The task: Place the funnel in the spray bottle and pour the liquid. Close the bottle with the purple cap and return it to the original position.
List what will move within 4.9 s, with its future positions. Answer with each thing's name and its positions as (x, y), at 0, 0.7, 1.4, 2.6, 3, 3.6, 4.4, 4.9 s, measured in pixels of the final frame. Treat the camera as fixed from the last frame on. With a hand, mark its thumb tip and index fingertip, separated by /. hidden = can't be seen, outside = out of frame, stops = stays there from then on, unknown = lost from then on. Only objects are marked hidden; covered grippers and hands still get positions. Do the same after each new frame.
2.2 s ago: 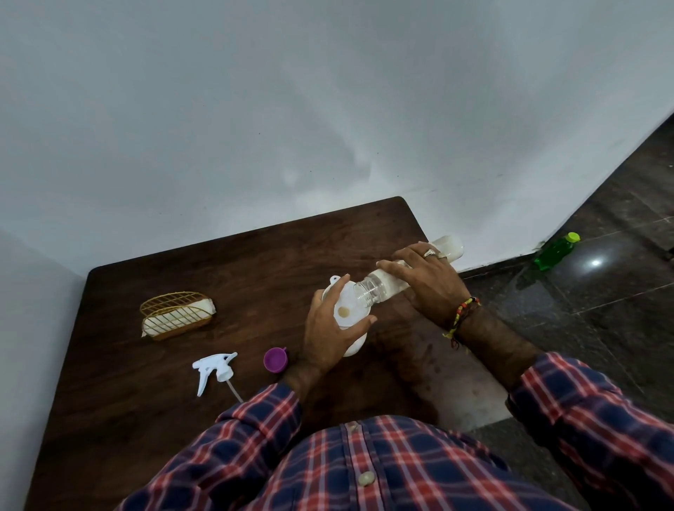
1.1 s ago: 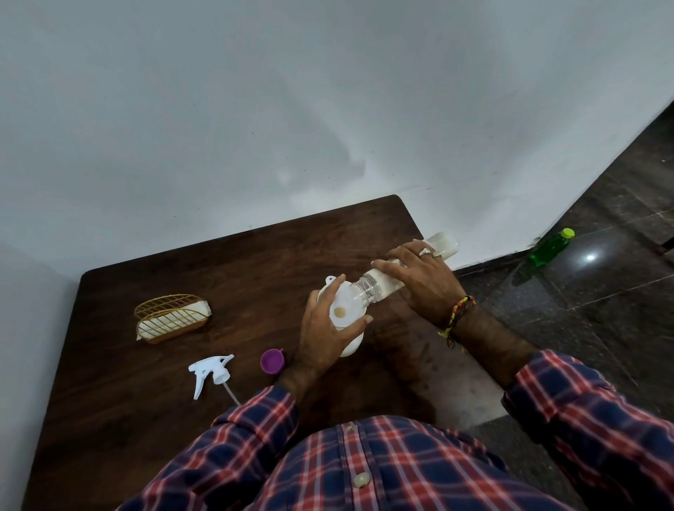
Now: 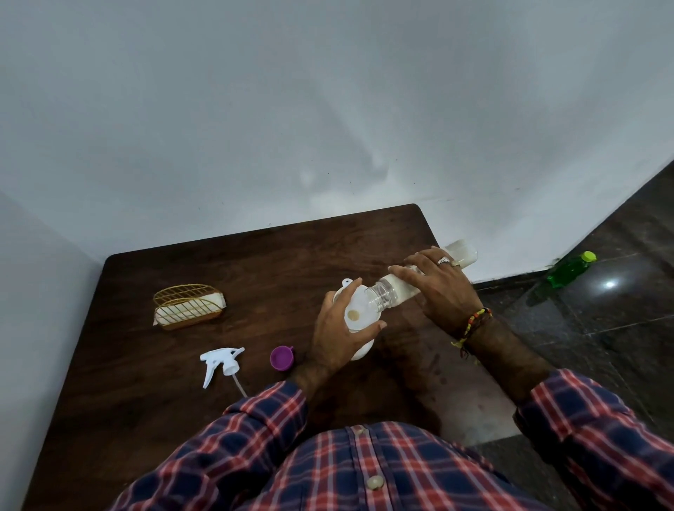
clear plastic bottle: (421, 275) (421, 274) (423, 273) (418, 350) (394, 374) (287, 392) (277, 386) (278, 369)
purple cap: (281, 358) (281, 358) (281, 358) (281, 358) (280, 370) (178, 374) (201, 368) (211, 344)
left hand: (385, 320)/(359, 280) (385, 321)/(359, 281) (385, 322)/(360, 279) (301, 373)/(292, 341) (305, 369)/(298, 344) (239, 344)/(227, 329) (256, 348)/(237, 321) (230, 331)/(207, 297)
right hand: (425, 290)/(396, 266) (424, 291)/(396, 267) (422, 287)/(395, 265) (402, 346)/(424, 333) (376, 376)/(399, 355) (268, 400)/(285, 359) (248, 392)/(266, 342) (252, 374)/(265, 329)

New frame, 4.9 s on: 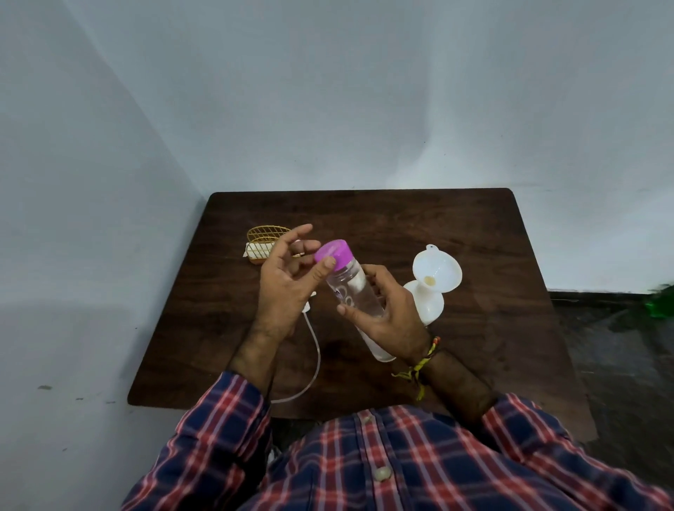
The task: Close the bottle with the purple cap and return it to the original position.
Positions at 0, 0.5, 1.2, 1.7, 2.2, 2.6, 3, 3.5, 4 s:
clear plastic bottle: (361, 306) (356, 315) (337, 317) (342, 299) (347, 291) (343, 274) (315, 219) (275, 183) (274, 185)
purple cap: (334, 255) (326, 268) (290, 271) (298, 252) (306, 246) (325, 236) (304, 186) (263, 153) (263, 155)
left hand: (330, 260)/(312, 229) (307, 267)/(296, 246) (311, 273)/(291, 239) (331, 257)/(289, 222) (328, 260)/(306, 204) (289, 252)/(274, 241) (266, 308)/(247, 281) stops
right hand: (340, 304)/(355, 269) (334, 313)/(350, 278) (312, 316)/(326, 281) (314, 293)/(330, 261) (327, 288)/(332, 255) (323, 272)/(336, 242) (300, 221)/(317, 199) (261, 180)/(277, 164) (267, 187)/(286, 165)

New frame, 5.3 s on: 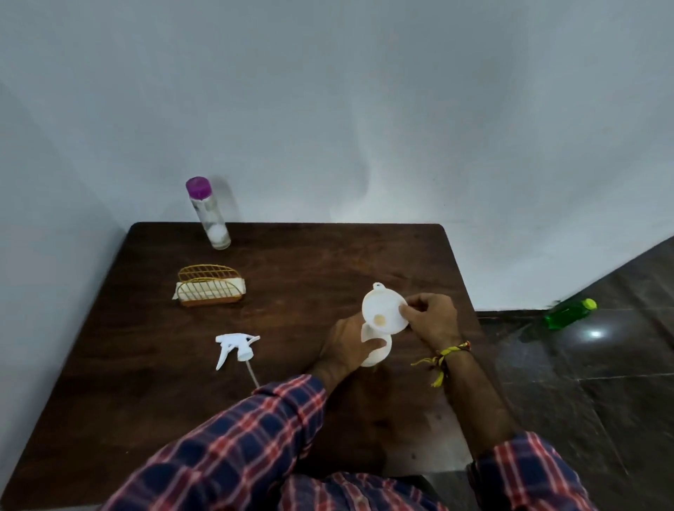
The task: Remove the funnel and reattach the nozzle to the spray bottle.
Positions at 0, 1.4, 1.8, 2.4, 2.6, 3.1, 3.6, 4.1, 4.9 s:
white funnel: (384, 310) (286, 251) (282, 225) (296, 233) stops
white spray nozzle with tube: (237, 345) (237, 345) (237, 345) (237, 345) (237, 345) (239, 350) (321, 227) (477, 213) (457, 279)
left hand: (386, 339)/(371, 317) (211, 329)/(195, 325) (214, 330)/(195, 326) (214, 330)/(193, 322) (214, 331)/(195, 325) (188, 366)/(182, 358) (293, 341)/(296, 324) (373, 309)/(372, 303) (386, 336)/(383, 305)
right hand: (403, 307)/(405, 304) (293, 245)/(300, 240) (285, 229)/(282, 219) (271, 258)/(277, 246) (251, 306)/(255, 297) (242, 348)/(248, 323) (320, 237)/(327, 212) (480, 215)/(504, 194) (458, 275)/(462, 251)

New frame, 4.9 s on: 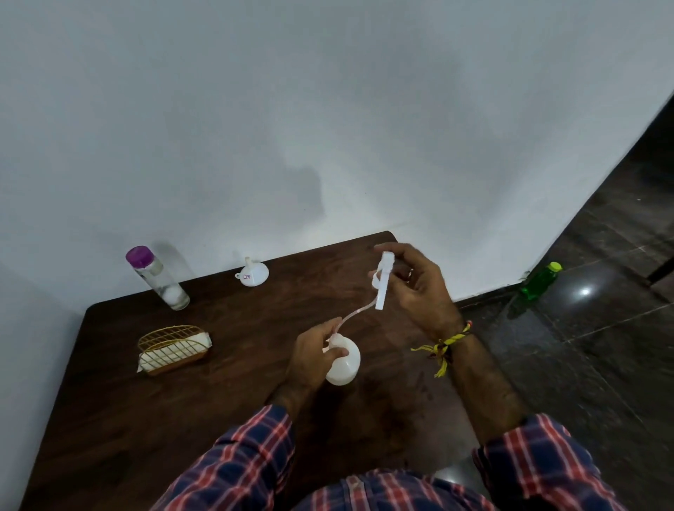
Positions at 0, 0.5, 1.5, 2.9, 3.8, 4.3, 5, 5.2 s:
white spray bottle body: (341, 360) (343, 362) (343, 366) (343, 368) (346, 372) (350, 376) (349, 383) (347, 382)
white spray nozzle with tube: (383, 278) (342, 327) (335, 332) (334, 340) (342, 345) (345, 345) (343, 352) (343, 351)
left hand: (347, 349)/(338, 320) (343, 352)/(333, 334) (343, 353)/(328, 328) (342, 350)/(333, 326) (346, 359)/(346, 349) (352, 364)/(345, 352) (358, 378)/(341, 349) (357, 378)/(348, 353)
right hand: (382, 275)/(379, 252) (341, 323)/(344, 304) (333, 340)/(325, 326) (337, 345)/(343, 334) (342, 351)/(343, 337) (342, 356)/(351, 339) (343, 361)/(344, 343) (337, 366)/(347, 337)

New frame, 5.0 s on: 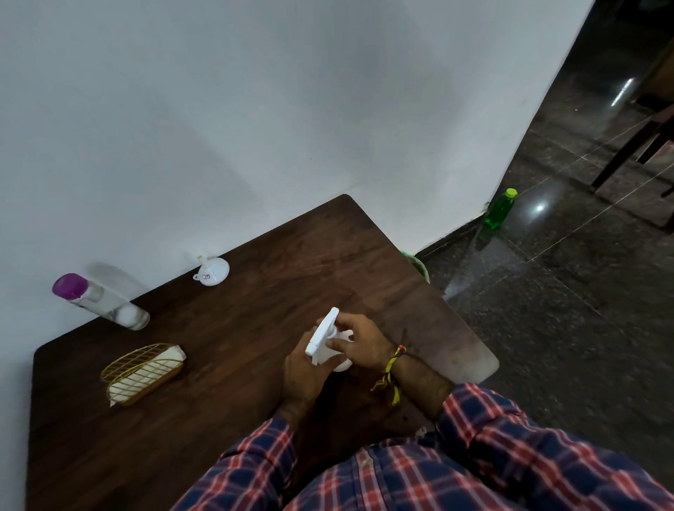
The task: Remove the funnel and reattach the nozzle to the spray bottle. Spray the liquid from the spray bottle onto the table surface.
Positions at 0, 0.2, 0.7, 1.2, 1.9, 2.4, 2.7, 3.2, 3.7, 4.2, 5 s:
white spray bottle body: (337, 357) (334, 357) (337, 356) (331, 353) (336, 353) (330, 357) (337, 396) (327, 407) (367, 416) (387, 414) (404, 376)
white spray nozzle with tube: (322, 332) (322, 332) (322, 330) (320, 328) (320, 327) (313, 327) (291, 348) (261, 349) (296, 361) (305, 377) (345, 308)
left hand: (343, 354)/(320, 329) (342, 354)/(328, 332) (344, 356)/(324, 337) (339, 353)/(319, 340) (343, 357)/(322, 339) (327, 362)/(303, 336) (283, 409)/(266, 394) (254, 447)/(232, 425) (253, 442)/(245, 434) (269, 437)/(249, 411) (280, 429)/(270, 413)
right hand: (324, 342)/(321, 323) (319, 348)/(323, 317) (320, 342)/(332, 326) (320, 335)/(327, 321) (314, 339)/(335, 329) (298, 341)/(289, 321) (278, 362)/(274, 356) (244, 364)/(264, 347) (282, 381)/(282, 364) (291, 400)/(291, 381) (331, 324)/(352, 314)

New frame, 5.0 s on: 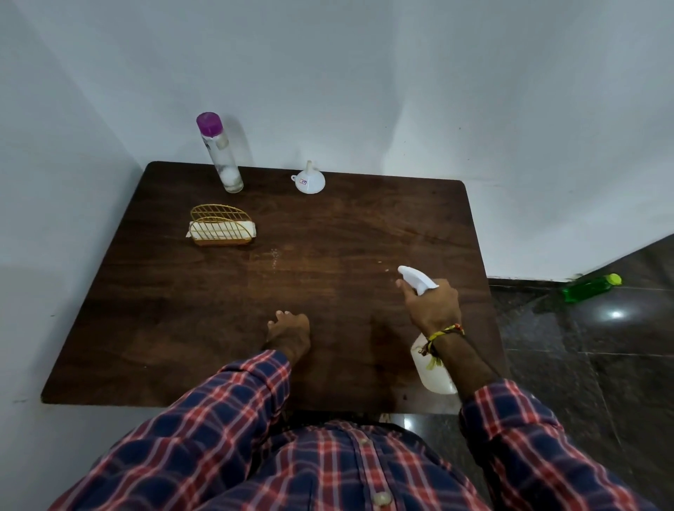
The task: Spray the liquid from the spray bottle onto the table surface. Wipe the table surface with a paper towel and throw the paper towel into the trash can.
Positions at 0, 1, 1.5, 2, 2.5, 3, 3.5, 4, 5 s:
white spray bottle body: (435, 365) (404, 359) (421, 332) (406, 306) (387, 195) (379, 179) (386, 176) stops
white spray nozzle with tube: (417, 278) (345, 290) (395, 253) (395, 229) (401, 144) (391, 137) (395, 143) stops
left hand: (300, 337)/(298, 321) (292, 324)/(286, 312) (302, 292)/(301, 287) (323, 266)/(309, 236) (311, 264)/(302, 249) (313, 267)/(298, 248) (311, 264)/(301, 242) (311, 264)/(303, 243) (218, 305)/(176, 270)
right hand: (398, 283)/(418, 287) (332, 297)/(333, 283) (378, 255)/(388, 252) (378, 228)/(388, 231) (383, 144)/(387, 151) (378, 155)/(392, 152) (393, 159)/(392, 148) (397, 161)/(398, 147) (284, 259)/(283, 253)

